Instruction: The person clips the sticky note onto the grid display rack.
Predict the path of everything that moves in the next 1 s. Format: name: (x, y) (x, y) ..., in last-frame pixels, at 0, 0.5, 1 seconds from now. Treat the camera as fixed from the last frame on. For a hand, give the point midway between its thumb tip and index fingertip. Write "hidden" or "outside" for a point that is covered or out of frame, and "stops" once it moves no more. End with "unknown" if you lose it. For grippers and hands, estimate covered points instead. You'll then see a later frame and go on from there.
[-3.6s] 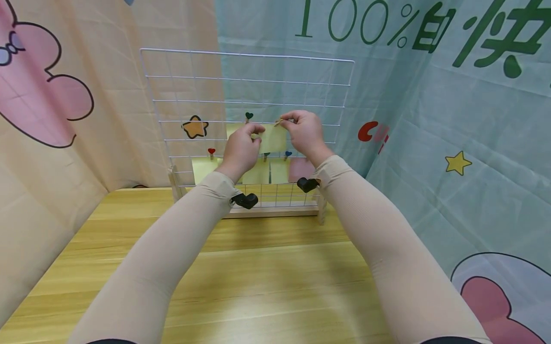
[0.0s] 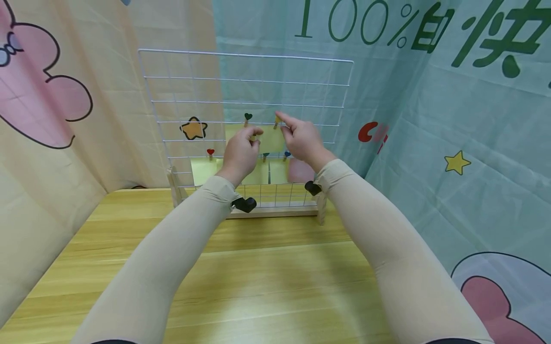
left hand: (259, 135) (256, 138) (251, 146)

